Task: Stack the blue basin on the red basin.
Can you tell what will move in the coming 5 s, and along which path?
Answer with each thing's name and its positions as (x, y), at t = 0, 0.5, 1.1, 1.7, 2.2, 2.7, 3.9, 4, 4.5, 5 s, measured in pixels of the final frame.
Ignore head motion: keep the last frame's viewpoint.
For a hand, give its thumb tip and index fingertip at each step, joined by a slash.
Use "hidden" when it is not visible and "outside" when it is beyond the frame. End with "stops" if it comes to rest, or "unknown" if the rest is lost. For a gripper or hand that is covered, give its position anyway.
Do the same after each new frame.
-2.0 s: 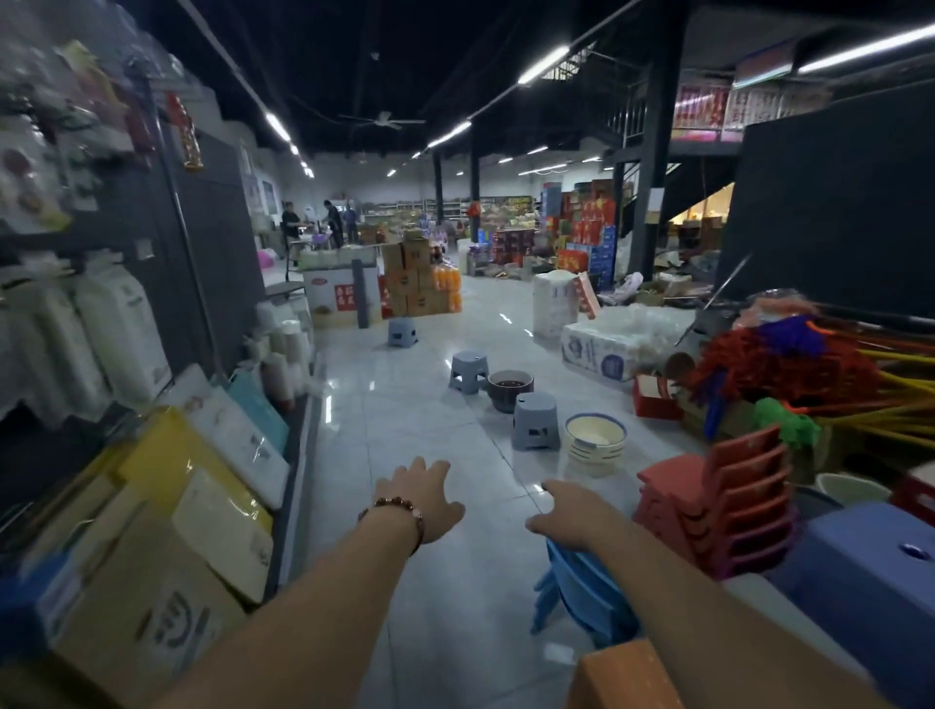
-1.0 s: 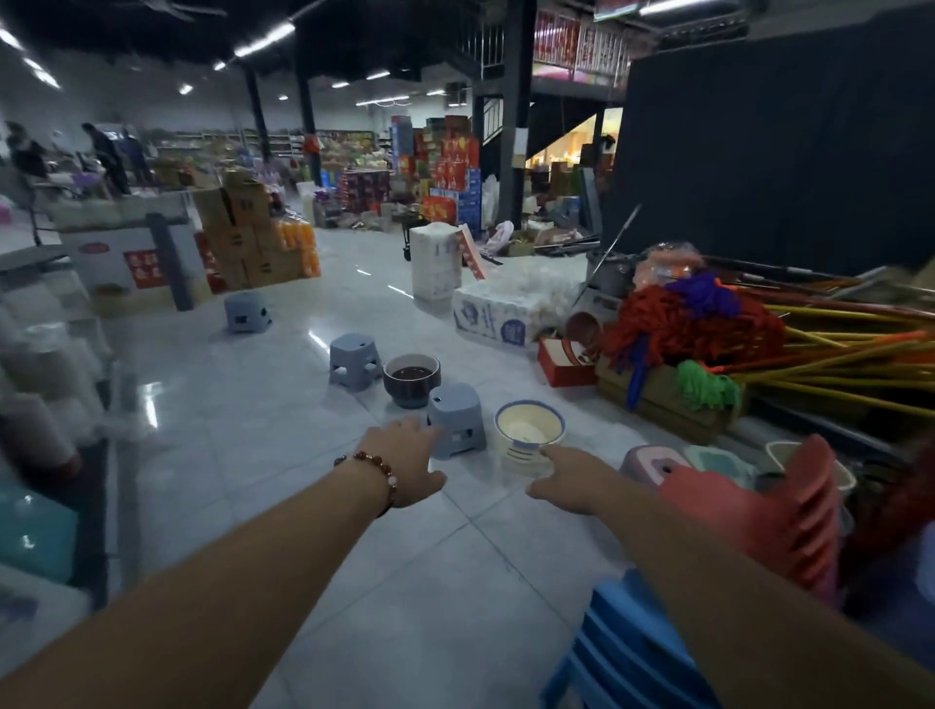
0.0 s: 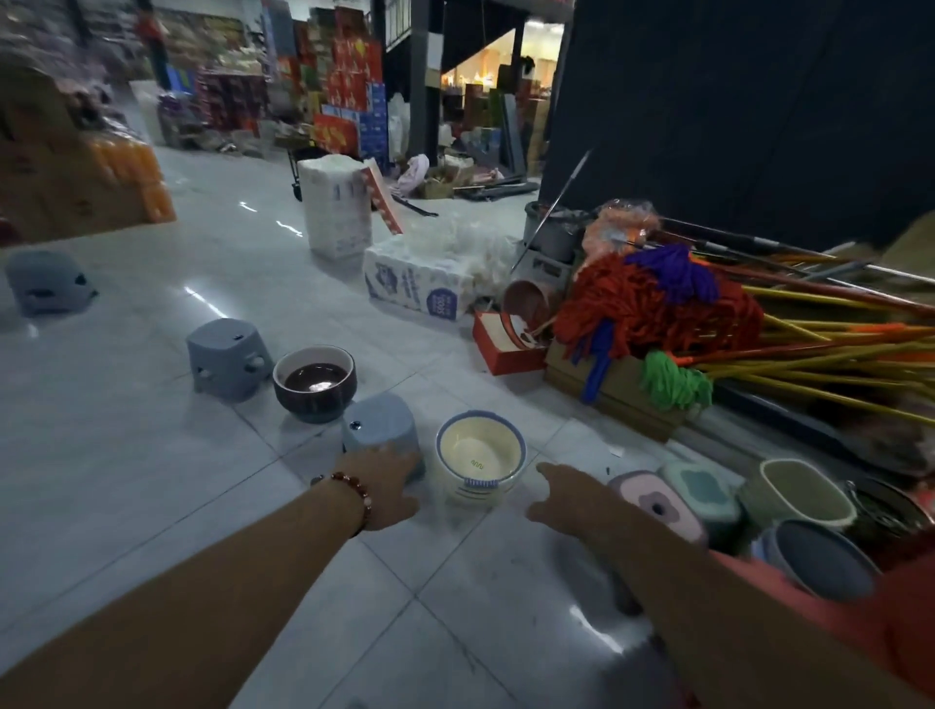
stack of cream basins with blue rim: (481, 456) (481, 456) (481, 456) (481, 456) (483, 445) (522, 390) (501, 667) outside outside hidden
left hand: (421, 499)/(414, 457) (418, 406)/(425, 383) (468, 374)/(470, 365) (444, 437)/(432, 446) (448, 436)/(454, 449) (494, 355)/(491, 373) (590, 510)/(571, 553) (597, 608)/(592, 670) outside unknown
right hand: (523, 507)/(537, 464) (486, 422)/(505, 401) (523, 386)/(530, 379) (510, 449)/(518, 466) (513, 448)/(509, 459) (561, 379)/(555, 399) outside outside unknown

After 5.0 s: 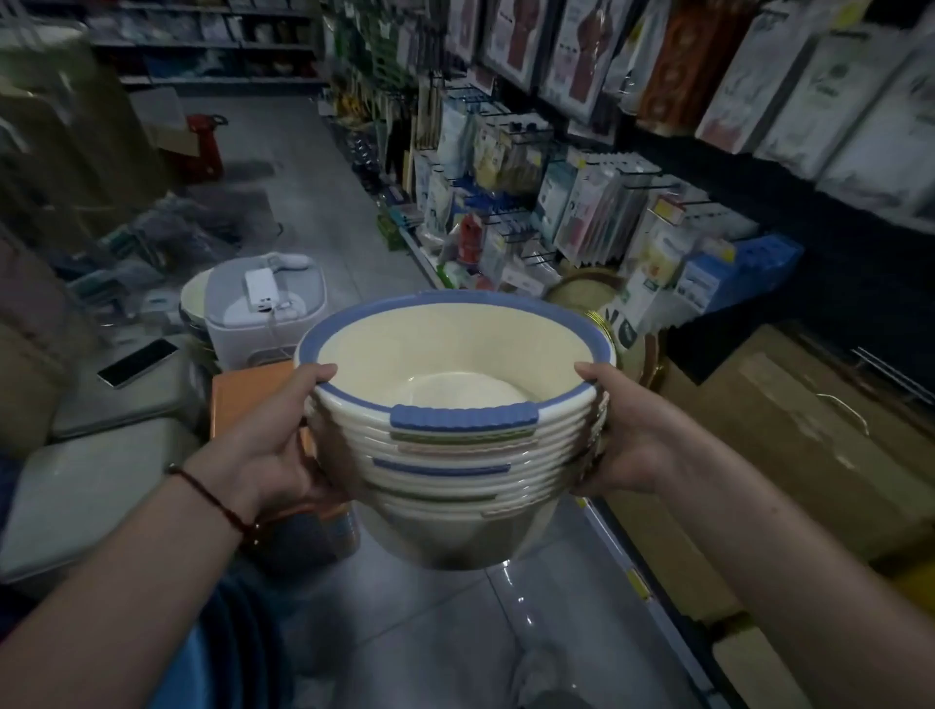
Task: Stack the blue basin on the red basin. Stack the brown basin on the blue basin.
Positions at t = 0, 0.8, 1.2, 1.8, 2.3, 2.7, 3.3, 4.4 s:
stack of cream basins with blue rim: (456, 417) (460, 219) (415, 186) (377, 147) (306, 137) (250, 150) (193, 237) (215, 152)
left hand: (347, 369)/(355, 406) (394, 204)/(395, 241) (359, 170)/(362, 196) (340, 127)/(334, 166) (276, 154)/(285, 175) (218, 162)/(237, 186) (217, 250)/(223, 264) (152, 131)/(125, 141)
right hand: (569, 369)/(546, 418) (502, 181)/(502, 202) (449, 155)/(447, 184) (399, 132)/(401, 156) (313, 127)/(322, 135) (254, 136)/(268, 149) (215, 229)/(217, 235) (130, 128)/(98, 131)

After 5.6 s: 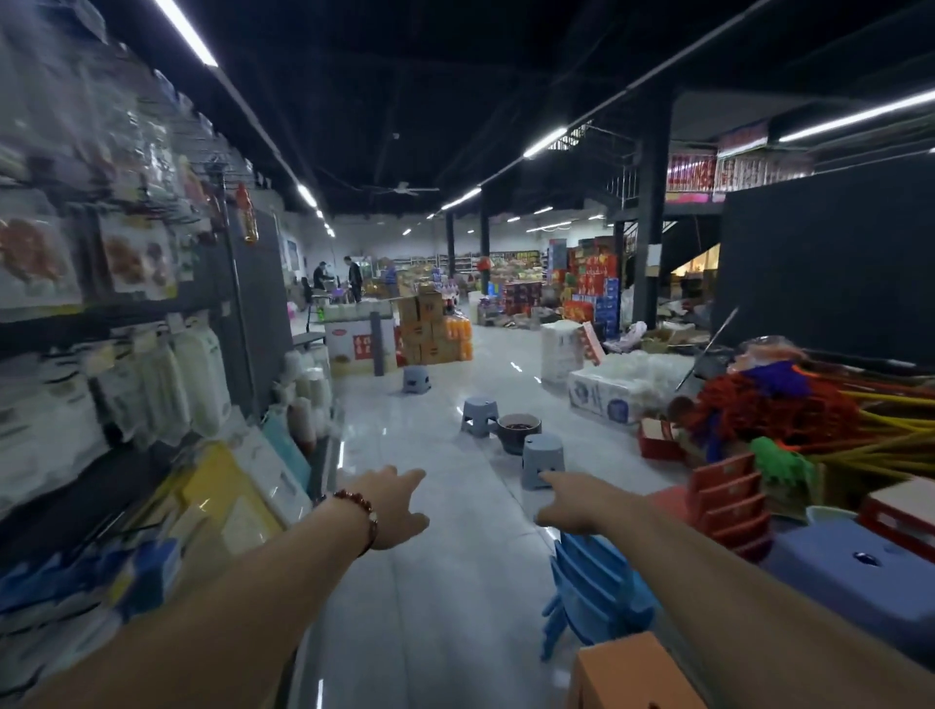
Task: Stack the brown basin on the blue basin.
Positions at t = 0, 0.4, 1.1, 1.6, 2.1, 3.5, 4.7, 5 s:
stack of brown basins with white inner rim: (517, 431) (517, 431) (517, 431) (517, 431) (517, 431) (517, 431) (522, 418) (522, 384)
left hand: (431, 513)/(424, 464) (427, 463)/(427, 432) (424, 403)/(425, 391) (442, 377)/(446, 368) (467, 366)/(469, 360) (498, 370)/(501, 371) (508, 406)/(508, 414) (514, 368)/(513, 380)
right hand: (538, 512)/(541, 473) (503, 471)/(510, 448) (475, 409)/(481, 398) (473, 382)/(482, 379) (495, 367)/(501, 368) (516, 373)/(523, 377) (538, 412)/(534, 421) (539, 379)/(534, 387)

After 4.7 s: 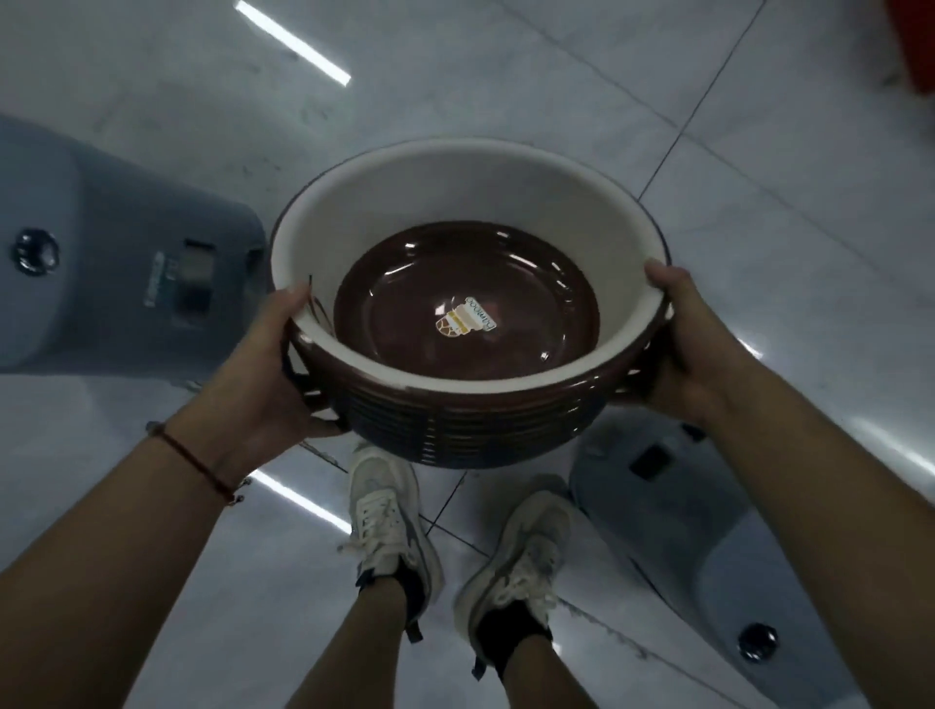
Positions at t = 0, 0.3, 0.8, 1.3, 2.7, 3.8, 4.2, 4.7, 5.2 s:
stack of brown basins with white inner rim: (469, 300) (672, 382) hidden hidden hidden hidden hidden hidden hidden

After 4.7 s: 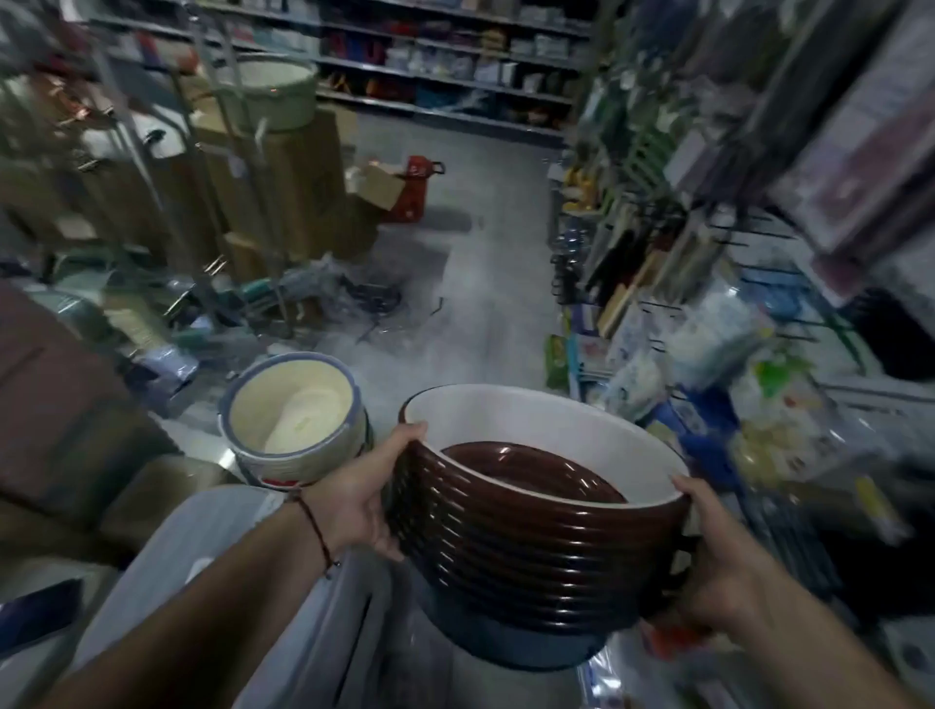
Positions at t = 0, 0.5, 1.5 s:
stack of brown basins with white inner rim: (538, 515) (381, 335) (279, 380)
left hand: (433, 419)/(439, 477) (285, 323)/(315, 345) (285, 421)/(270, 434)
right hand: (651, 473)/(627, 521) (436, 292)/(439, 323) (329, 351)/(327, 357)

